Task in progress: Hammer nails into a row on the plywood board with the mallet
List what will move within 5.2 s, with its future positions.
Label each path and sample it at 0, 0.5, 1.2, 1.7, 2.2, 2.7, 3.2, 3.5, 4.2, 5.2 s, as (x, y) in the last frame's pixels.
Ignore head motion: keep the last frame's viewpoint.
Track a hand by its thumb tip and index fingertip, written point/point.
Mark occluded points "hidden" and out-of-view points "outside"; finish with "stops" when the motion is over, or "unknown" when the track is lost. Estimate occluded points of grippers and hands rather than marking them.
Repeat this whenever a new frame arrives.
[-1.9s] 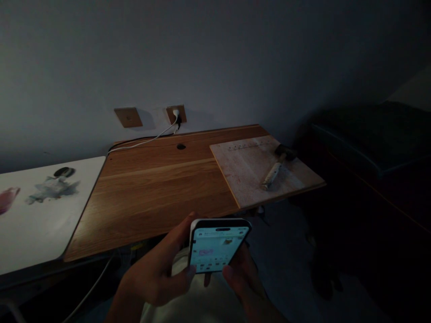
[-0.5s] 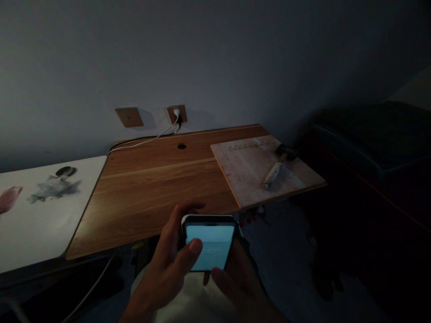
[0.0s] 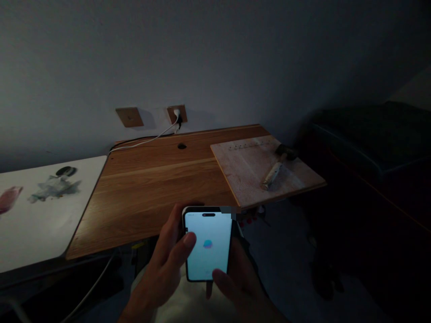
left hand: (190, 230)/(192, 206) (191, 237)/(195, 210) (192, 237)/(198, 210) (193, 240)/(198, 210) (192, 242)/(198, 210) (191, 242)/(199, 211) (191, 243)/(200, 213) (191, 243)/(200, 212) (192, 243)/(199, 211) (192, 244)/(202, 213)
right hand: (215, 271)/(206, 241) (220, 275)/(209, 244) (223, 278)/(210, 240) (224, 276)/(211, 238) (225, 273)/(211, 239) (225, 274)/(209, 241) (226, 270)/(208, 242) (227, 272)/(209, 242) (230, 268)/(211, 244) (228, 258)/(208, 243)

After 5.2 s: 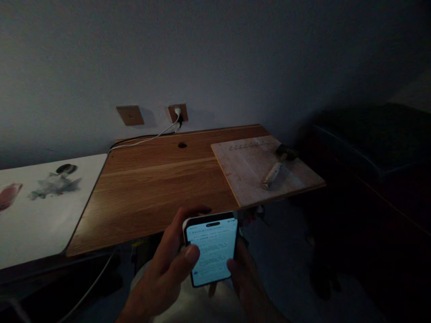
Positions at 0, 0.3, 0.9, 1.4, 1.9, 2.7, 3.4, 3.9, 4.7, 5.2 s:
left hand: (193, 244)/(202, 213) (192, 243)/(200, 213) (186, 235)/(200, 213) (188, 236)/(200, 213) (195, 244)/(200, 214) (197, 244)/(201, 214) (201, 245)/(200, 215) (225, 241)/(200, 210) (190, 231)/(197, 211) (187, 235)/(203, 214)
right hand: (228, 257)/(208, 243) (222, 264)/(208, 246) (222, 272)/(209, 244) (224, 272)/(210, 243) (228, 270)/(210, 245) (233, 266)/(212, 240) (232, 266)/(211, 242) unknown

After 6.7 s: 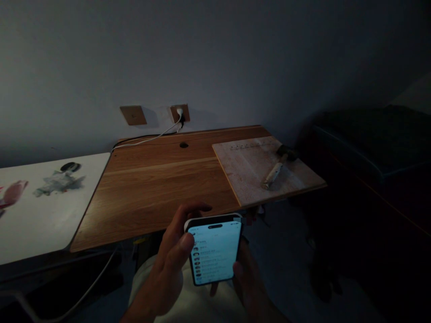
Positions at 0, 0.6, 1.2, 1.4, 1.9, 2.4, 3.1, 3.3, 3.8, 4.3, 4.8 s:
left hand: (191, 227)/(205, 212) (192, 234)/(204, 214) (195, 235)/(203, 213) stops
right hand: (236, 261)/(212, 244) (237, 261)/(211, 243) (232, 264)/(212, 244) (225, 266)/(212, 244) (230, 266)/(213, 244) (236, 258)/(212, 245) (223, 272)/(213, 246) (224, 270)/(213, 246) (235, 264)/(213, 243) (234, 255)/(212, 246) (227, 261)/(212, 246)

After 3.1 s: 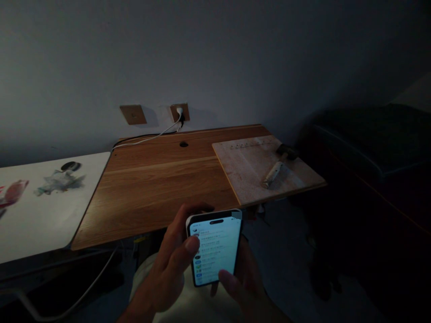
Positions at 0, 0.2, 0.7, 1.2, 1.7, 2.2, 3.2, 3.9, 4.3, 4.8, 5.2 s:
left hand: (195, 233)/(203, 212) (195, 234)/(203, 212) (194, 234)/(202, 213) (195, 234)/(202, 214) (194, 234)/(204, 213) (190, 232)/(204, 213) (195, 245)/(205, 212) (194, 241)/(207, 210) (197, 239)/(204, 211) (190, 242)/(207, 211) (205, 246)/(204, 212)
right hand: (222, 269)/(212, 244) (223, 267)/(212, 244) (234, 261)/(212, 241) (234, 253)/(211, 244) (226, 258)/(212, 244) (226, 260)/(212, 244) (227, 265)/(213, 243) (226, 263)/(213, 242) (225, 270)/(213, 242) stops

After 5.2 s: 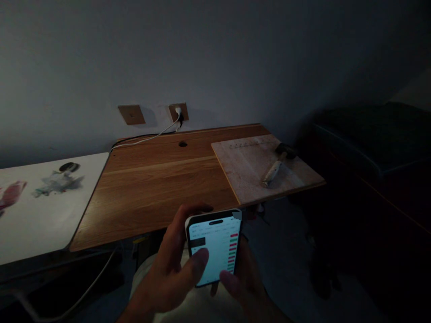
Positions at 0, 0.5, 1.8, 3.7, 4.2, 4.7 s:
left hand: (204, 246)/(203, 212) (207, 249)/(203, 212) (190, 240)/(202, 210) (195, 239)/(198, 209) (196, 240)/(199, 210) (200, 238)/(200, 212)
right hand: (224, 270)/(211, 246) (210, 280)/(213, 238) (221, 271)/(206, 243) unknown

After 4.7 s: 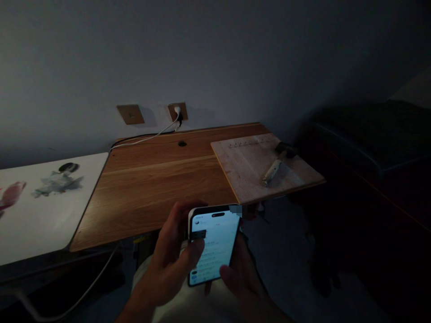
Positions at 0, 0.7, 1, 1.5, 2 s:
left hand: (200, 237)/(200, 211) (195, 239)/(196, 209) (194, 239)/(197, 208) (187, 240)/(198, 208) (201, 242)/(199, 211)

